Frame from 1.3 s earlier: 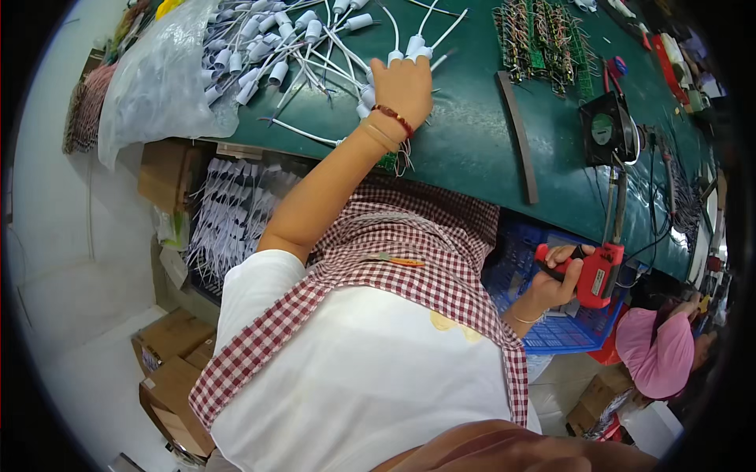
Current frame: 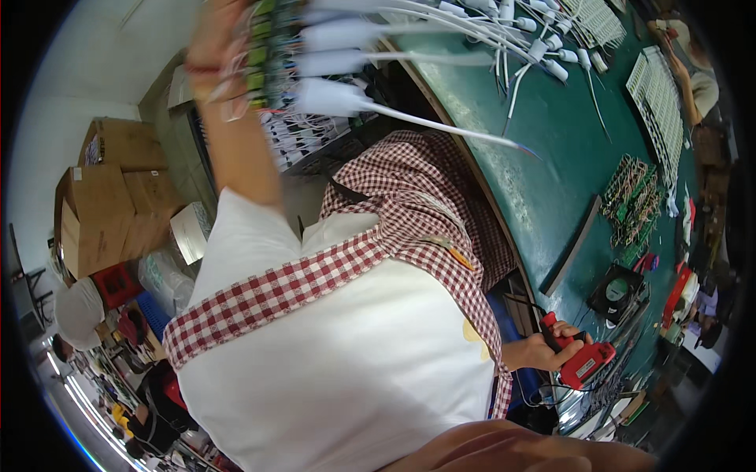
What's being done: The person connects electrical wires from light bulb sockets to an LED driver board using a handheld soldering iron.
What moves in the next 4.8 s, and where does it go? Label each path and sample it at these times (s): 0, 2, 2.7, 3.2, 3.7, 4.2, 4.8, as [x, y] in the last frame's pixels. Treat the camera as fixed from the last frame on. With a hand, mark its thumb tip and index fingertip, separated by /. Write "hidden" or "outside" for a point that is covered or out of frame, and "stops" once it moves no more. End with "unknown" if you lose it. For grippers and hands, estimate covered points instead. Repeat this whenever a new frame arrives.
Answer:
red soldering gun: [585, 362] [579, 395] [560, 396] [569, 382] [563, 387] [593, 326] [592, 325]
green LED driver board strip: hidden hidden [622, 181] [621, 170] [597, 160] [572, 222] [542, 258]
left hand: outside [340, 154]/[326, 160] [608, 187]/[605, 172] [614, 181]/[609, 165] [575, 143]/[588, 138] [557, 238]/[564, 228] [540, 276]/[551, 282]
right hand: [584, 343]/[591, 334] [577, 384]/[584, 371] [556, 385]/[563, 375] [567, 367]/[572, 360] [560, 374]/[566, 365] [582, 294]/[590, 299] [582, 291]/[591, 298]

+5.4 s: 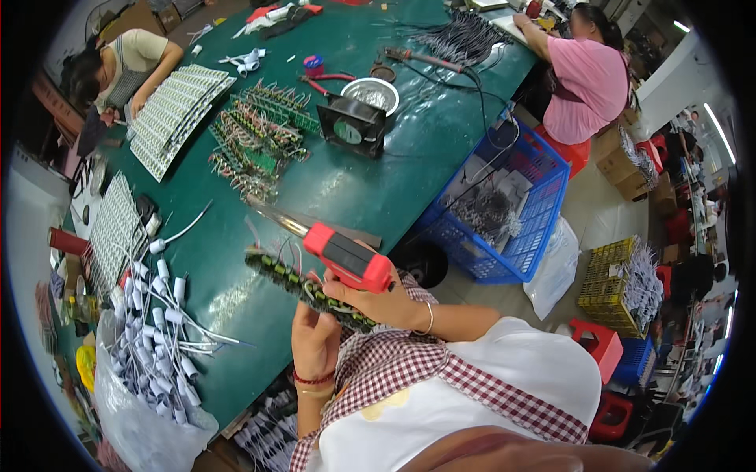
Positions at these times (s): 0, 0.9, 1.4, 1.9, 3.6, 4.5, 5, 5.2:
red soldering gun: [347, 257] [367, 213] [444, 172] [448, 175] [433, 173] [416, 160] [418, 160] [408, 158]
green LED driver board strip: [310, 290] [258, 299] [290, 275] stops
long dark bar: [352, 235] [352, 235] [352, 235] [303, 226] [290, 268] stops
white bulb socket with wire: hidden hidden hidden hidden hidden [198, 301] [221, 311] [221, 311]
left hand: [331, 313]/[315, 274] [292, 313]/[272, 275] [265, 263]/[284, 246] [305, 229]/[327, 215] [292, 275]/[289, 242] [206, 271]/[199, 260] [162, 280]/[151, 272] [162, 299]/[155, 286]
right hand: [327, 286]/[332, 248] [339, 245]/[349, 228] [410, 194]/[420, 177] [414, 197]/[423, 179] [404, 197]/[409, 179] [388, 189]/[392, 168] [389, 187]/[392, 166] [379, 187]/[381, 165]

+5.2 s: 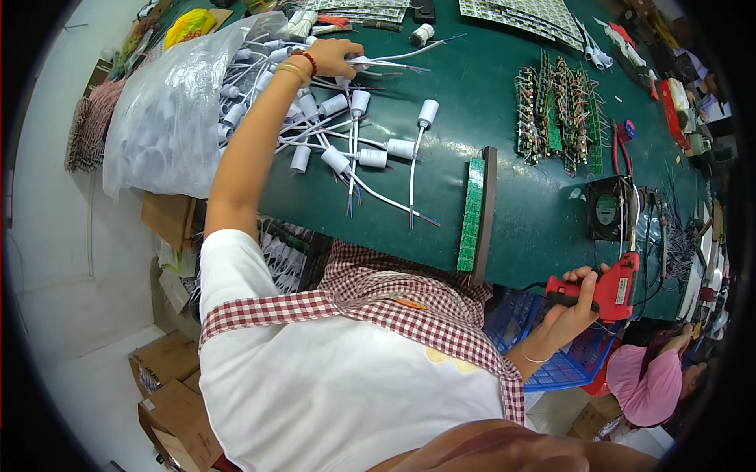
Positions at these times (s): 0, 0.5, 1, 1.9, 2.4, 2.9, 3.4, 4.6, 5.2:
red soldering gun: [617, 288] [616, 287] [611, 284] [604, 281] [574, 257] [546, 242] [549, 247] [565, 240] [542, 238]
white bulb socket with wire: hidden [370, 199] [397, 194] [410, 194] [450, 218] hidden hidden [454, 146] [452, 159]
bunch of white wired sockets: [352, 64] [349, 114] [349, 114] hidden hidden hidden hidden hidden hidden
left hand: [349, 72]/[354, 57] [335, 186]/[375, 173] [317, 149]/[332, 156] [367, 199]/[390, 176] [468, 222]/[466, 216] [478, 256]/[487, 249] [489, 263]/[497, 253] [466, 156]/[457, 157] [464, 161]/[457, 161]

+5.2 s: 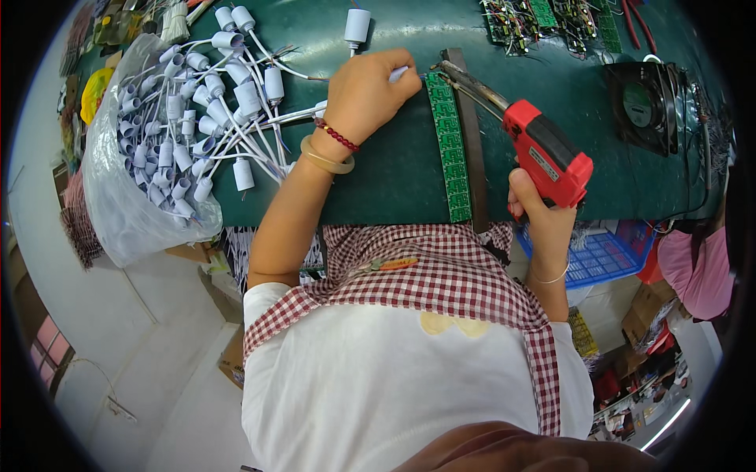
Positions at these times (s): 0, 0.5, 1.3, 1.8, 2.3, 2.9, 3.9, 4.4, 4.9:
red soldering gun: [546, 153] [539, 163] [554, 172] [566, 180] [541, 150] [583, 167] [624, 213] [669, 226] [700, 245]
white bulb socket with wire: [397, 74] [400, 78] [406, 80] [404, 81] [365, 61] [358, 51] [424, 40] stops
left hand: [411, 74]/[404, 74] [413, 78]/[406, 78] [418, 79]/[408, 79] [415, 79]/[403, 79] [375, 60]/[368, 63] [370, 55]/[365, 57] [425, 6]/outside [311, 316]/[345, 276] [304, 242]/[302, 206]
right hand: [511, 172]/[521, 171] [508, 181]/[514, 186] [516, 189]/[522, 194] [530, 194]/[532, 180] [524, 180]/[534, 140] [564, 194]/[557, 167] [589, 209]/[589, 190] [649, 219]/[647, 194] [685, 240]/[682, 208]

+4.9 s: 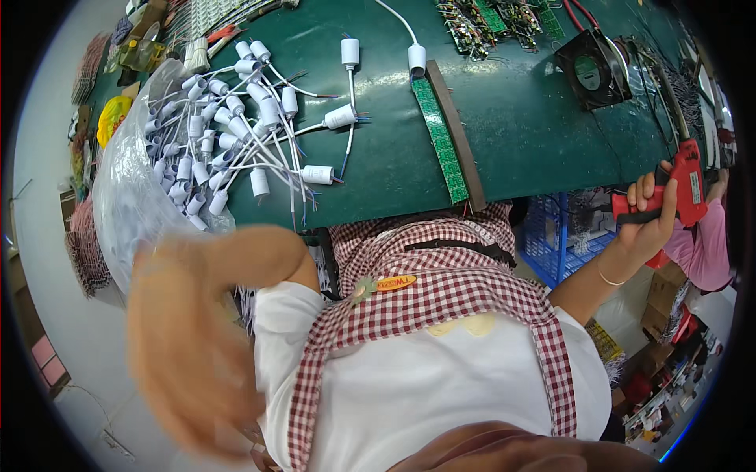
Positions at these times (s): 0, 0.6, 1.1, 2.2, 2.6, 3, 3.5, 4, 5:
red soldering gun: [688, 183] [651, 162] [558, 129] [532, 118] [533, 119] [556, 146] [522, 153] [516, 158] [520, 153]
white bulb socket with wire: [350, 52] [467, 73] [485, 139] [463, 145] [456, 140] [399, 95] stops
left hand: [328, 210]/[326, 184] [471, 78]/[480, 77] [503, 147]/[497, 153] [478, 145]/[471, 139] [474, 138]/[468, 140] [414, 94]/[408, 95] [412, 95]/[405, 99] stops
right hand: [672, 184]/[662, 159] [625, 164]/[621, 144] [517, 145]/[527, 126] [493, 144]/[504, 130] [493, 146]/[498, 141] [521, 164]/[529, 141] [497, 175]/[504, 171] [490, 179]/[496, 173] [493, 175]/[500, 168]

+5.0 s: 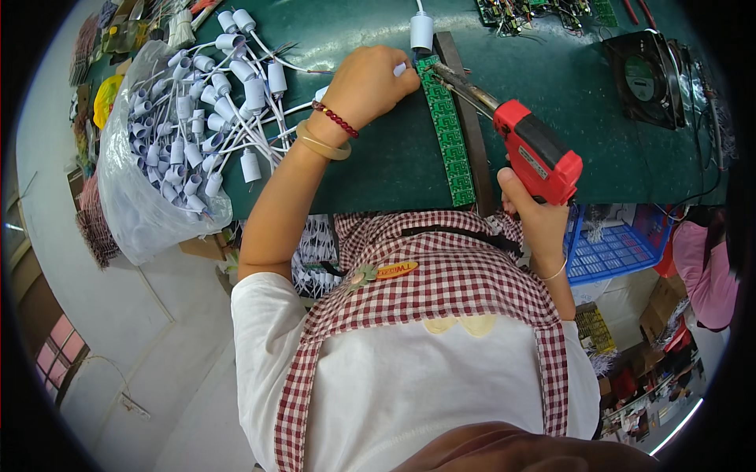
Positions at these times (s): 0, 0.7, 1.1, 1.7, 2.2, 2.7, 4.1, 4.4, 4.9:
red soldering gun: [536, 151] [568, 155] [567, 158] [579, 160] [594, 163] [611, 180] [620, 176] [607, 170] [572, 168]
white bulb socket with wire: [399, 70] [399, 67] [398, 66] [397, 66] [395, 78] [423, 31] [399, 47] stops
white bulb socket with wire: [321, 94] [321, 94] [321, 94] [321, 94] [321, 94] [321, 94] [371, 86] [401, 97] [395, 93]
left hand: [411, 72]/[402, 74] [412, 70]/[402, 74] [412, 74]/[401, 74] [411, 75]/[399, 76] [381, 96]/[368, 77] [424, 41]/[449, 21] [388, 92]/[375, 70] [417, 97]/[414, 89] [411, 88]/[405, 84]
right hand: [501, 175]/[511, 165] [527, 171]/[535, 150] [526, 174]/[533, 154] [534, 172]/[542, 150] [551, 172]/[558, 149] [570, 183]/[578, 162] [577, 176]/[584, 153] [561, 178]/[569, 153] [528, 184]/[538, 160]

